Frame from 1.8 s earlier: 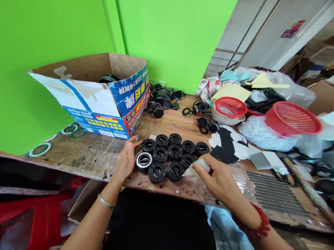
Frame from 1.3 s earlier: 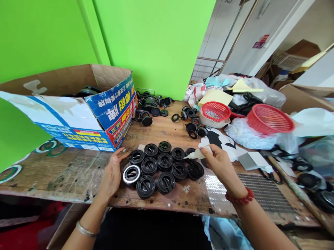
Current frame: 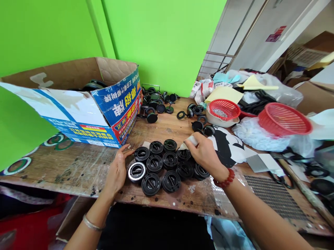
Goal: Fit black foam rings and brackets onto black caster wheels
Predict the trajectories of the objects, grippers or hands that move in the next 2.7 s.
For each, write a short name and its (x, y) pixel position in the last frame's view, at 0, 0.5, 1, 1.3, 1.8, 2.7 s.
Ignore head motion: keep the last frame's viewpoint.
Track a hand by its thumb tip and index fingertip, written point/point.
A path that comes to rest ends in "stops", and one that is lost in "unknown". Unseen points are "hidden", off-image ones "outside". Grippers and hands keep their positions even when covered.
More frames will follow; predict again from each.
small white glue bottle: (189, 142) (209, 151) (231, 160) (224, 160) (233, 167) (232, 153)

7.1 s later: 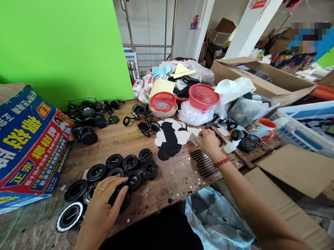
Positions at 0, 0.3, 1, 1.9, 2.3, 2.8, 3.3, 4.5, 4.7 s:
thin silver ring: hidden hidden (150, 163) (149, 170) stops
grey square card: hidden hidden hidden (188, 142) (185, 147) (183, 153) (181, 162) stops
left hand: (125, 190)/(126, 180) (124, 188)/(126, 181) (140, 188)/(140, 177) (146, 186)/(145, 174) (144, 185)/(145, 173) (143, 177)/(141, 165) (147, 172)/(145, 162) (142, 168)/(139, 160) (145, 170)/(140, 159)
right hand: (197, 139)/(198, 138) (199, 136)/(199, 138) (151, 160)/(154, 161) (159, 173)/(151, 175) (182, 148)/(179, 146) (187, 157)/(186, 156) (196, 136)/(197, 139) (151, 160)/(146, 159) (153, 160)/(147, 159)

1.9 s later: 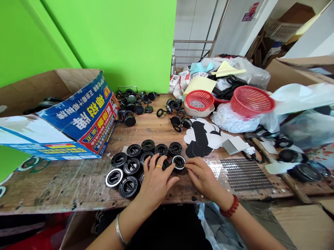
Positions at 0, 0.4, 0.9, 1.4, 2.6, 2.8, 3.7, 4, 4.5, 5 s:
thin silver ring: hidden hidden hidden hidden hidden hidden hidden hidden (214, 133) (160, 149)
grey square card: (230, 147) (225, 151) (219, 156) (215, 164) (215, 164) (215, 164) (215, 164) hidden hidden hidden
grey square card: hidden hidden hidden hidden (229, 147) (229, 147) (217, 164) (214, 166) stops
left hand: (175, 176)/(175, 165) (172, 175)/(175, 163) (173, 167)/(172, 156) (177, 164)/(175, 154) (173, 159)/(170, 150) (175, 161)/(171, 150) (171, 164)/(169, 152) (167, 163)/(165, 152) (158, 163)/(156, 153) (157, 162)/(155, 152)
right hand: (189, 168)/(181, 167) (217, 152)/(214, 148) (220, 161)/(218, 160) (233, 144)/(233, 146) (182, 153)/(177, 152) (183, 155)/(178, 152) (217, 160)/(222, 159) (233, 145)/(234, 145) (218, 141)/(216, 143) (164, 152)/(162, 154)

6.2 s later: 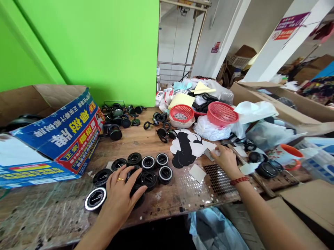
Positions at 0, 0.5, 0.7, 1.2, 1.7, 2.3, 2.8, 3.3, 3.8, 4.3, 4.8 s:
thin silver ring: hidden hidden hidden (199, 149) (131, 173) (132, 174) stops
grey square card: (209, 154) (211, 154) (199, 174) (199, 174) (199, 174) (199, 174) (199, 174) (199, 174) hidden hidden hidden
grey square card: hidden hidden hidden hidden (204, 156) (204, 156) (204, 156) (208, 155) (198, 174) stops
left hand: (141, 183)/(140, 170) (143, 180)/(143, 168) (140, 180)/(140, 167) (125, 179)/(127, 169) (116, 185)/(123, 176) (124, 185)/(129, 177) (129, 188)/(129, 178) (123, 186)/(125, 171) (123, 182)/(126, 169) (117, 181)/(119, 170) (122, 173)/(123, 164)
right hand: (212, 151)/(215, 150) (206, 159)/(210, 158) (211, 152)/(212, 154) (203, 150)/(202, 151) (136, 176)/(134, 180) (141, 172)/(136, 173) (141, 175)/(139, 175) (211, 150)/(213, 154) (203, 159)/(206, 160) (212, 151)/(215, 154) (143, 155)/(142, 159)

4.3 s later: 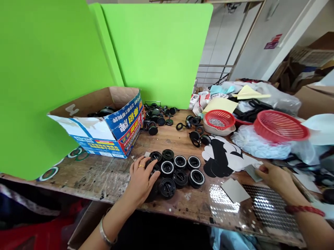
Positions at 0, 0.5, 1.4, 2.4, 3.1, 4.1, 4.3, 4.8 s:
grey square card: hidden (250, 172) (250, 172) (253, 172) (236, 190) stops
left hand: (155, 169)/(156, 160) (159, 164)/(160, 157) (166, 163)/(164, 156) (169, 176)/(168, 166) (158, 173)/(159, 166) (171, 184)/(173, 172) (173, 185)/(174, 175) (177, 189)/(176, 176)
right hand: (257, 170)/(262, 174) (178, 153)/(176, 157) (174, 157)/(172, 159) (241, 176)/(242, 181) (252, 169)/(259, 176) (185, 184)/(178, 181) (184, 187)/(178, 183) (188, 187)/(182, 184)

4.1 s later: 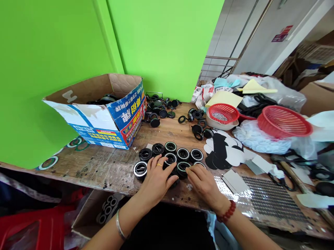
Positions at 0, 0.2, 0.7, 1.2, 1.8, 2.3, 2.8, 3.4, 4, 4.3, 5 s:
thin silver ring: hidden hidden hidden hidden hidden hidden hidden (255, 161) (170, 176) stops
grey square card: (254, 167) (254, 167) (254, 167) (254, 167) (256, 167) (245, 175) (235, 181) stops
left hand: (174, 175)/(176, 164) (176, 176)/(178, 166) (180, 180)/(179, 167) (176, 180)/(179, 168) (177, 176)/(178, 167) (176, 176)/(176, 167) (163, 174)/(165, 165) (156, 179)/(159, 171) (158, 183)/(163, 174) (161, 187)/(165, 178) (163, 183)/(167, 170)
right hand: (189, 175)/(182, 172) (188, 178)/(181, 174) (192, 178)/(185, 176) (259, 164)/(262, 162) (257, 168)/(262, 168) (238, 175)/(247, 176) (252, 164)/(254, 168) (258, 160)/(258, 162) (177, 187)/(168, 181) (179, 189)/(170, 185) (235, 168)/(237, 170)

